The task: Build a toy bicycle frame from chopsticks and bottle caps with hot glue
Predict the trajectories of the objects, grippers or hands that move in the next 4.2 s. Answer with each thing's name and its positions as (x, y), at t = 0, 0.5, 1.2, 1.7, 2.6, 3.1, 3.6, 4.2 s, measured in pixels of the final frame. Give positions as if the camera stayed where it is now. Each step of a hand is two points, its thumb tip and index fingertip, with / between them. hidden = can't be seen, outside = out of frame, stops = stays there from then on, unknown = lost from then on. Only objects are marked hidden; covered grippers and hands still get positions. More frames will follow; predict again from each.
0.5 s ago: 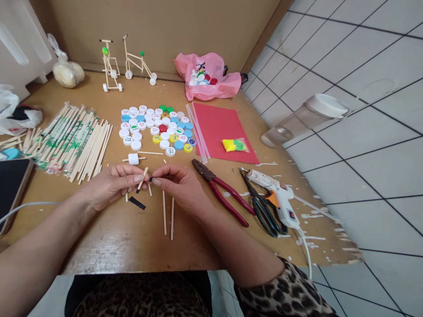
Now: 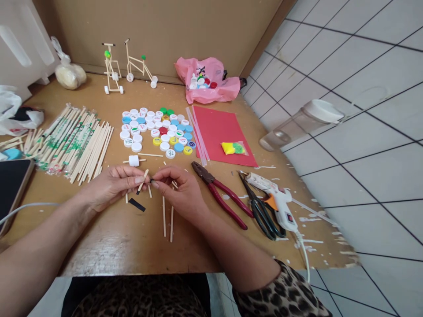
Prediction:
left hand: (148, 182)/(148, 180) (150, 182)/(149, 181) (153, 186)/(150, 186) (154, 187)/(150, 189) stops
right hand: (151, 181)/(152, 183) (150, 184)/(156, 182) (149, 181)/(158, 180) (152, 181)/(158, 181) (149, 182)/(159, 178) (149, 179)/(158, 176) stops

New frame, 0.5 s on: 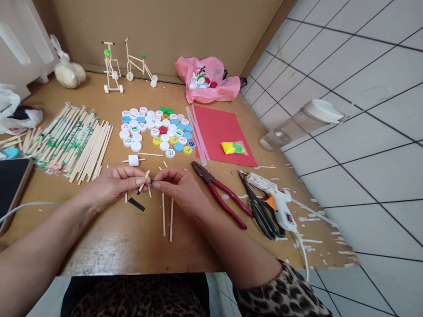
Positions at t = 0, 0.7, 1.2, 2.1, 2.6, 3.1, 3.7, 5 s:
short wooden stick with black tip: (144, 180) (146, 183) (146, 184) (148, 184) (148, 184) (147, 185) (147, 186) (143, 191)
left hand: (149, 181)/(149, 180) (152, 185)/(150, 186) (153, 187)/(150, 189) (154, 188)/(150, 190) (155, 188)/(151, 190) (156, 186)/(150, 189) (155, 186)/(150, 191) (153, 186)/(150, 195)

